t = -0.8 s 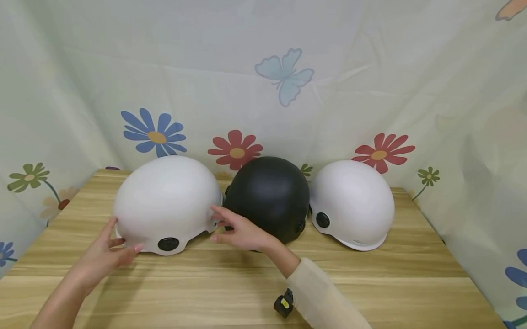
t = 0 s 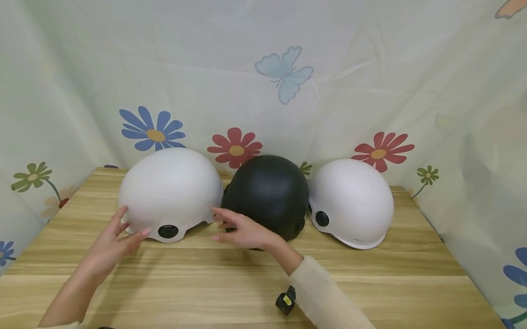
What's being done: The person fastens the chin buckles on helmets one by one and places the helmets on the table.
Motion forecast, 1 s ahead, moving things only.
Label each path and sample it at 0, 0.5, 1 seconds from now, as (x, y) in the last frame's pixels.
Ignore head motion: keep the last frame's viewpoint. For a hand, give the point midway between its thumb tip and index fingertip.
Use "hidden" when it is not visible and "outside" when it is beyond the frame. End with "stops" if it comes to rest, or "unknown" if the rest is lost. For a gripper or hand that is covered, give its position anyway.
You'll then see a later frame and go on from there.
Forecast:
right hand: (210, 222) (239, 232) (274, 225)

